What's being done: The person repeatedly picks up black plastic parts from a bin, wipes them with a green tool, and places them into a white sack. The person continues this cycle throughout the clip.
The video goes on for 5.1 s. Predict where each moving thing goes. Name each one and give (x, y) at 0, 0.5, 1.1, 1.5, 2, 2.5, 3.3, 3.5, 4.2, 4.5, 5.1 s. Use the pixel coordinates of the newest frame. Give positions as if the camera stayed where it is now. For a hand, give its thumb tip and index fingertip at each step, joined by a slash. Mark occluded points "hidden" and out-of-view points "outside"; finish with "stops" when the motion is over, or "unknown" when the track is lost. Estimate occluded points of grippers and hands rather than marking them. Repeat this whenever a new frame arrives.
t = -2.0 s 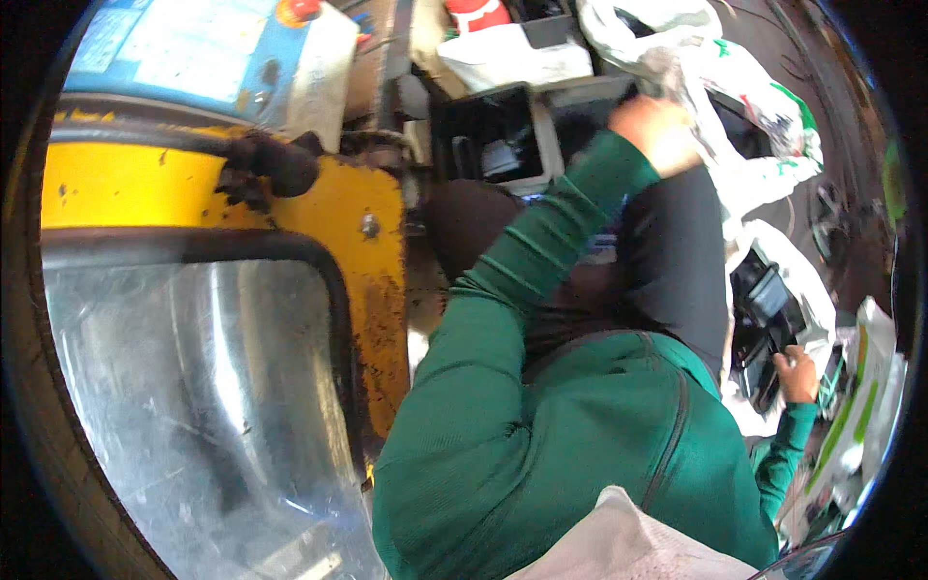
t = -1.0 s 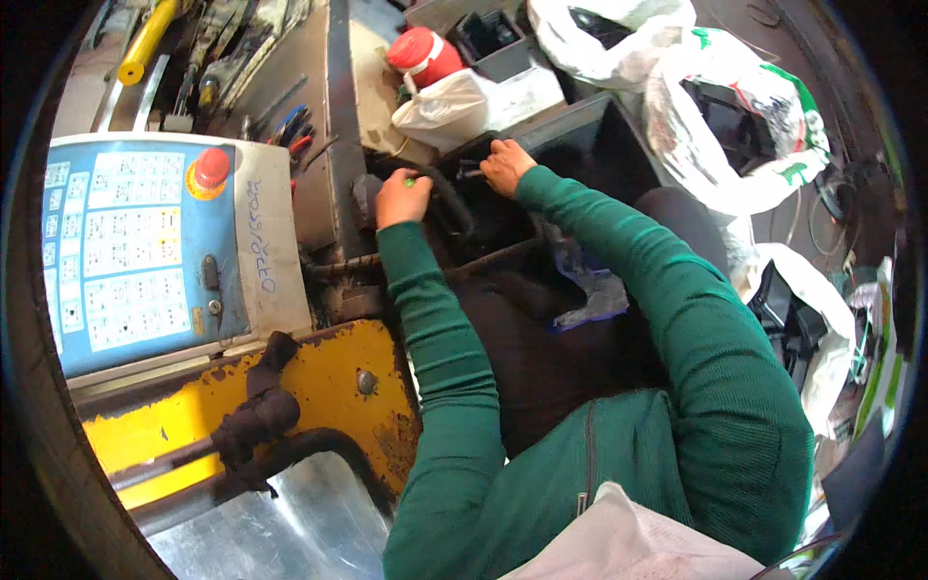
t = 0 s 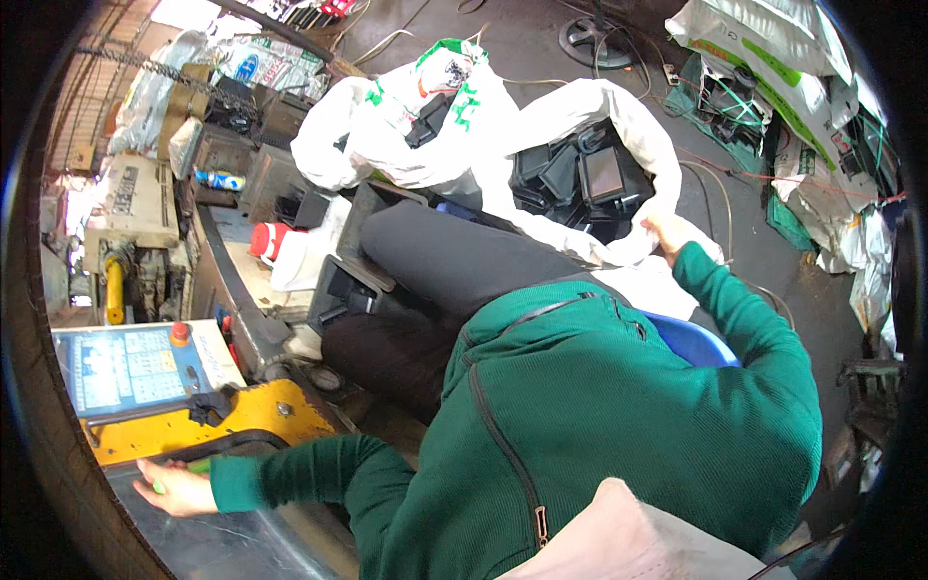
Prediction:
green utility knife: (181, 470) (184, 432) outside outside outside outside (230, 542) (212, 494) outside outside (254, 571)
yellow sliding machine door with window: (232, 507) (213, 522) outside outside outside outside outside outside outside outside outside
plain white sack of black parts: (587, 181) (588, 201) (569, 188) (545, 165) (510, 161) (573, 166) (326, 312) (326, 312) (590, 196) (579, 194) (579, 181)
black plastic part with rim: hidden hidden hidden hidden hidden hidden hidden (281, 437) (437, 338) stops
left hand: (142, 467)/(141, 483) (149, 403)/(147, 403) outside unknown
right hand: (642, 230)/(641, 221) (657, 157)/(666, 112) (492, 163)/(503, 156) (488, 159)/(489, 152) (486, 166)/(495, 156) (494, 161)/(497, 161) (292, 496)/(325, 514) (344, 497)/(366, 502) (675, 161)/(666, 162) (670, 177)/(648, 183) (656, 191)/(640, 196)

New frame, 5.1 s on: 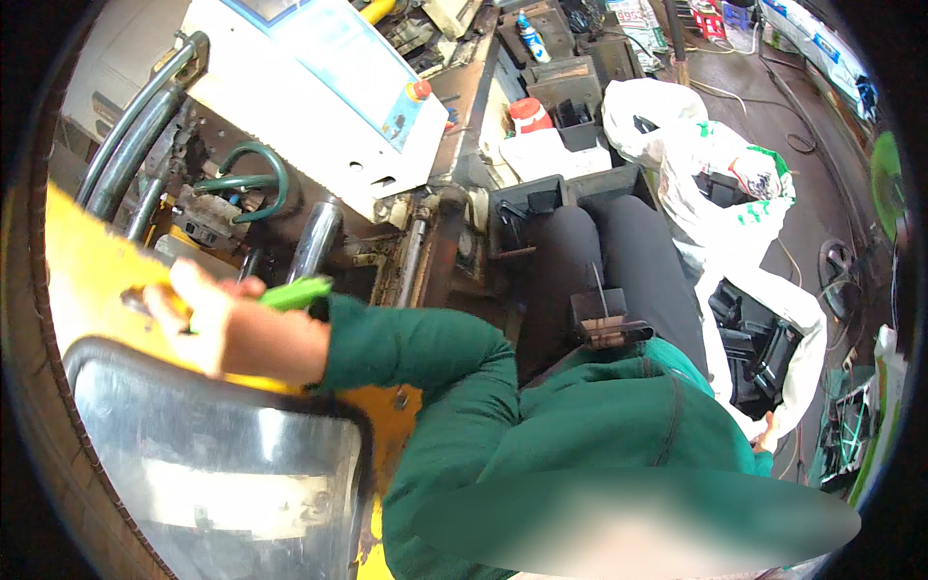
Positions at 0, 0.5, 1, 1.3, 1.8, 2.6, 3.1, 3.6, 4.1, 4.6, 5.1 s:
green utility knife: (286, 296) (352, 136) hidden hidden hidden hidden hidden hidden hidden hidden (523, 321)
yellow sliding machine door with window: (218, 435) (278, 234) (485, 220) stops
plain white sack of black parts: (757, 348) (761, 357) (768, 358) (780, 347) (790, 349) (779, 352) (770, 351) (771, 329) (772, 319) (741, 302) (741, 302)
left hand: (173, 263)/(162, 275) (278, 78)/(272, 82) (729, 247)/(725, 228) (745, 259)/(739, 248) (776, 261)/(774, 255) (725, 296)/(726, 291) (740, 285)/(739, 251) (727, 254)/(730, 234) (741, 247)/(734, 228) (715, 229)/(714, 208) (604, 351)/(611, 320)
right hand: (778, 414)/(766, 404) (781, 437)/(769, 435) (778, 419)/(777, 429) (765, 424)/(766, 423) (789, 428)/(786, 425) (825, 412)/(823, 411) (825, 365)/(828, 369) (843, 357)/(851, 354) (718, 367)/(723, 348) (751, 340)/(755, 326) (672, 324)/(664, 302)

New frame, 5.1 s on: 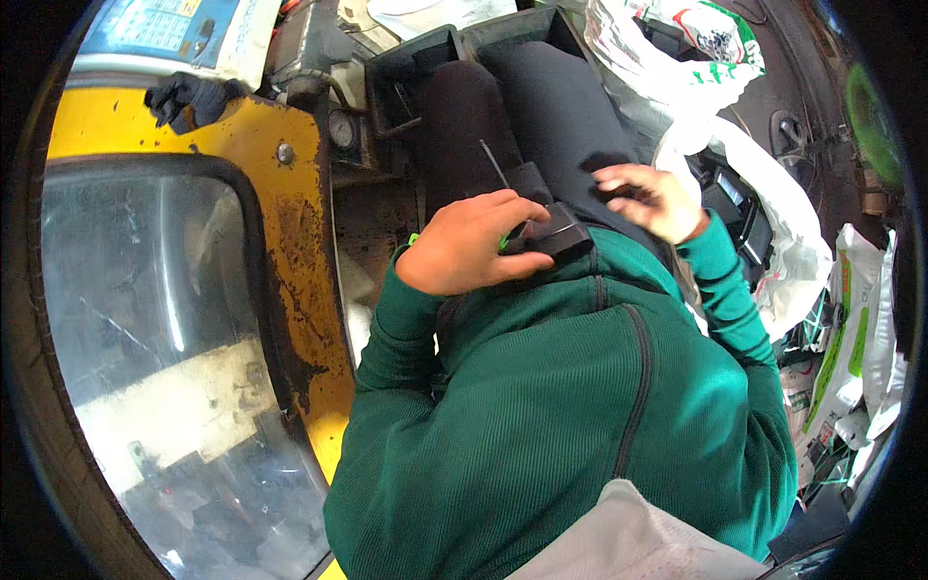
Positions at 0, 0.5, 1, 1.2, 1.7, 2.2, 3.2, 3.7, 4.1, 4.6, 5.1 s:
green utility knife: (416, 239) (433, 214) hidden hidden hidden (467, 90) outside (528, 46) (490, 137) (506, 112) (531, 112)
black plastic part with rim: (551, 232) (589, 129) (621, 104) (592, 90) (651, 79) (614, 108) (628, 95) (606, 115) (636, 63) (608, 103) (609, 109)
black plastic sleeve part: hidden (496, 135) (559, 148) (538, 156) (555, 187) (552, 171) stops
left hand: (536, 260)/(540, 216) (452, 153)/(458, 138) (518, 127)/(513, 97) (547, 152)/(531, 120) (541, 166)/(529, 152) (580, 83)/(559, 66) outside (570, 62)/(578, 34) (538, 49)/(534, 42) (516, 119)/(514, 93) (553, 120)/(548, 102)
right hand: (621, 205)/(608, 177) (567, 179)/(545, 138) (600, 96)/(606, 64) (569, 100)/(579, 49) (670, 40)/(644, 34) (613, 54)/(593, 56) (643, 47)/(616, 46) (637, 59)/(583, 62) (646, 23)/(601, 12) (602, 61)/(586, 63) (604, 68)/(591, 72)

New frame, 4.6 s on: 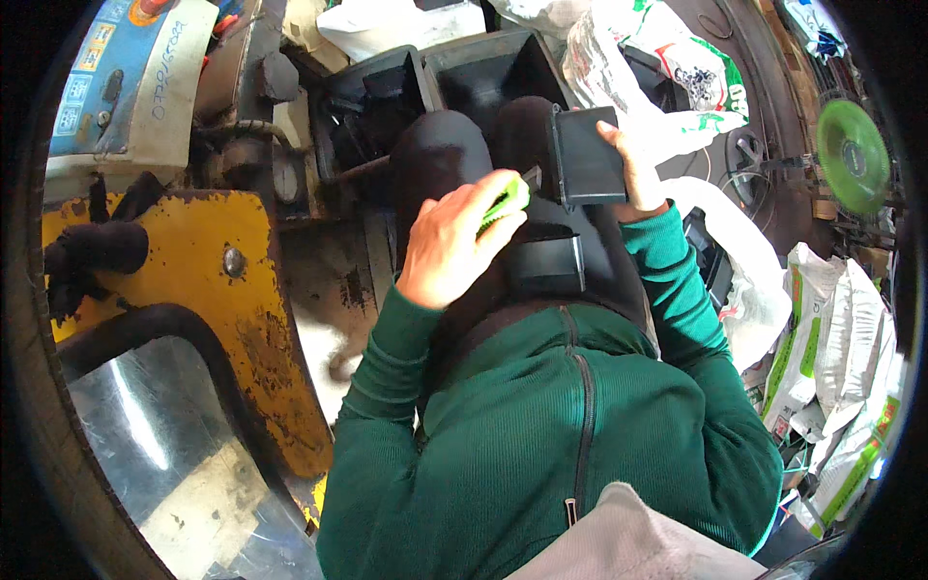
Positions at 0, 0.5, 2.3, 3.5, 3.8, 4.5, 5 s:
green utility knife: (503, 206) (522, 190) (484, 183) (525, 191) (507, 181) (558, 174) (524, 107)
black plastic part with rim: (589, 157) (587, 156) (691, 256) hidden hidden hidden hidden
black plastic sleeve part: (545, 264) (545, 264) (556, 203) (600, 175) (571, 193) (551, 124) (566, 128)
left hand: (514, 215)/(514, 183) (546, 202)/(542, 180) (521, 213)/(513, 197) (559, 199)/(564, 185) (532, 199)/(523, 188) (574, 182)/(555, 166) (528, 115)/(509, 109)
right hand: (605, 131)/(582, 125) (603, 135)/(584, 134) (673, 278)/(675, 246) (606, 185)/(613, 163) (632, 196)/(619, 135) (571, 172)/(582, 113) (572, 163)/(581, 118)

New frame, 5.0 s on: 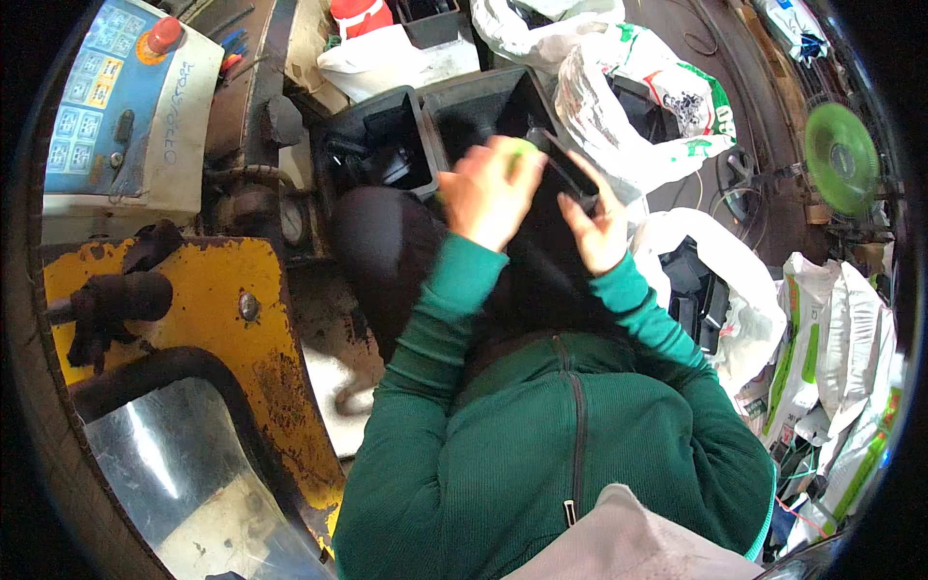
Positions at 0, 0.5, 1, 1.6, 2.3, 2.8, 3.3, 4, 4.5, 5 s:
green utility knife: (518, 152) (437, 144) (347, 126) (348, 183) (382, 109) (717, 218) (329, 111) (349, 125) (360, 134) (394, 131)
black plastic sleeve part: (558, 171) (578, 172) (639, 107) hidden hidden hidden hidden hidden hidden hidden
black plastic part with rim: hidden hidden hidden (386, 136) (432, 82) (736, 320) hidden hidden hidden hidden
black plastic part: hidden hidden hidden hidden (400, 154) (714, 280) (681, 269) hidden hidden hidden
pair of black plastic parts: hidden hidden hidden hidden hidden hidden hidden hidden (381, 146) (394, 161)
left hand: (521, 161)/(503, 154) (455, 136)/(444, 143) (355, 134)/(349, 134) (375, 163)/(366, 163) (410, 126)/(399, 120) (721, 244)/(712, 229) (338, 115)/(334, 116) (348, 155)/(324, 156) (369, 148)/(356, 135) (403, 142)/(385, 136)
right hand: (565, 205)/(572, 160) (601, 193)/(606, 151) (631, 151)/(627, 140) (463, 189)/(456, 178) (451, 115)/(460, 91) (732, 335)/(746, 314) (695, 258)/(700, 256) (523, 216)/(513, 204) stops

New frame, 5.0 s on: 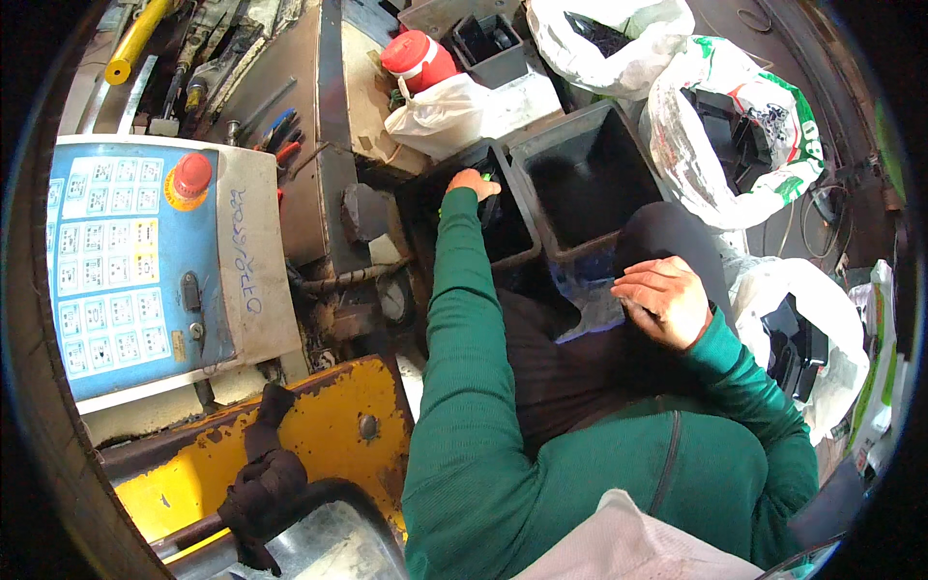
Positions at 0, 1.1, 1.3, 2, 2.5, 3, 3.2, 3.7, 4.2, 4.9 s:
green utility knife: (486, 178) hidden hidden (438, 259) (452, 246) (475, 221) (448, 257) (472, 241) (451, 214) hidden
pair of black plastic parts: (490, 210) (804, 325) (811, 371) hidden hidden hidden hidden hidden hidden hidden
black plastic sleeve part: hidden hidden hidden (476, 203) (476, 203) (573, 145) (573, 156) (553, 207) (788, 332) hidden
black plastic part with rim: hidden hidden hidden hidden hidden hidden (477, 198) (506, 166) (826, 324) hidden
left hand: (497, 191)/(477, 183) (695, 287)/(705, 228) (522, 178)/(512, 166) (454, 218)/(454, 222) (443, 207)/(431, 208) (504, 179)/(503, 173) (493, 239)/(478, 229) (488, 202)/(484, 191) (483, 175)/(480, 176) (484, 201)/(475, 211)
right hand: (633, 302)/(625, 292) (803, 358)/(809, 317) (802, 396)/(828, 354) (780, 368)/(777, 348) (688, 328)/(677, 322) (595, 165)/(581, 157) (598, 169)/(586, 165) (589, 223)/(576, 201) (811, 374)/(821, 351) (639, 313)/(629, 298)

